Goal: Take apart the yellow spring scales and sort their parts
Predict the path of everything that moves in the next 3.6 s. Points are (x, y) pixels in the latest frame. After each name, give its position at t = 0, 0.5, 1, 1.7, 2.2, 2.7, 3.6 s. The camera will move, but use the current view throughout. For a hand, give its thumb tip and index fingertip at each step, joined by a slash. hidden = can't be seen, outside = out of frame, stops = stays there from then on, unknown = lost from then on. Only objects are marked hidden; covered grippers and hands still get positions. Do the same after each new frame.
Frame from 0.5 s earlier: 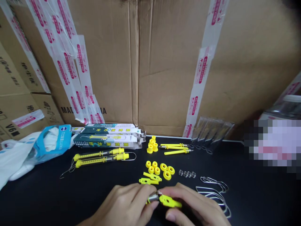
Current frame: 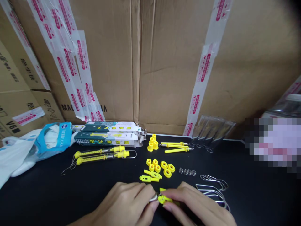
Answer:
yellow scale rod with spring: (152, 198) (153, 198) (155, 209) (150, 204) (152, 200) hidden hidden
flat yellow slotted connector: (166, 200) (165, 199) (166, 208) (160, 202) (159, 199) (160, 203) (163, 209)
left hand: (155, 197)/(151, 211) (153, 201)/(150, 216) (160, 210)/(154, 211) (157, 206)/(151, 211) (157, 203)/(150, 209) (157, 207)/(147, 215) (160, 212)/(151, 212)

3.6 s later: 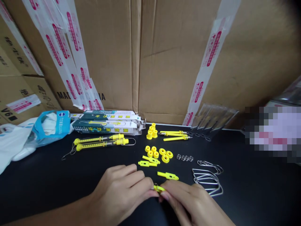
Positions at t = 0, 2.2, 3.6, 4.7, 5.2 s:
yellow scale rod with spring: hidden (148, 189) (142, 186) (141, 182) (139, 175)
flat yellow slotted connector: (159, 189) hidden (171, 171) (160, 179) (153, 186)
flat yellow slotted connector: (168, 176) (168, 176) (168, 176) (154, 173) (155, 172)
left hand: (157, 192)/(148, 192) (155, 191)/(150, 194) (142, 184)/(150, 188) (138, 182)/(146, 179) (135, 179)/(144, 173)

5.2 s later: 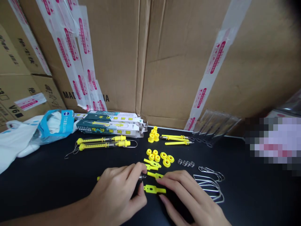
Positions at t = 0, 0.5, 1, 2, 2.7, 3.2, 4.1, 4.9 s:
yellow scale rod with spring: (140, 178) (140, 178) (146, 182) (158, 177) (164, 179) (163, 180) (162, 178) (163, 185)
flat yellow slotted connector: (154, 190) (152, 179) (153, 177) (159, 182) stops
flat yellow slotted connector: (157, 176) (153, 171) stops
metal S-shaped hook: hidden hidden hidden hidden (143, 172) (144, 172) (146, 171) (148, 187)
yellow ring cap: (99, 179) (99, 179) (108, 178) (137, 172) (152, 172) (151, 173) (167, 181) (173, 188)
left hand: (137, 182)/(146, 176) (139, 180)/(146, 175) (140, 183)/(153, 172) (137, 172)/(149, 165) (140, 172)/(153, 165) (145, 175)/(150, 168) (144, 173)/(149, 182) (154, 203)/(149, 189)
right hand: (167, 192)/(158, 182) (164, 181)/(155, 177) (158, 197)/(155, 176) (170, 182)/(163, 171) (173, 177)/(167, 197) (171, 175)/(164, 199) (176, 180)/(161, 172) (169, 190)/(161, 183)

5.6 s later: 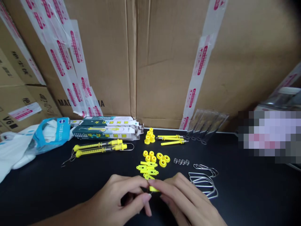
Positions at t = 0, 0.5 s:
yellow scale rod with spring: (154, 189) (157, 206)
metal S-shaped hook: (149, 197) (154, 205)
left hand: (150, 195)/(150, 208) (160, 198)/(155, 195)
right hand: (165, 199)/(150, 182) (158, 199)/(158, 198)

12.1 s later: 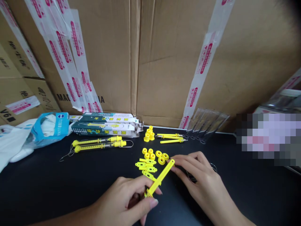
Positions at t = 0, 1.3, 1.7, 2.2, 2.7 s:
yellow scale rod with spring: (159, 180) (156, 181) (157, 178) (156, 171) (164, 165)
left hand: (156, 200)/(159, 201) (150, 182)/(146, 178) (146, 173)/(146, 174) (143, 170)/(139, 172) (140, 168)/(137, 170)
right hand: (174, 166)/(169, 163) (171, 188)/(162, 182) (171, 183)/(162, 182) (178, 172)/(170, 168) (182, 161)/(177, 160)

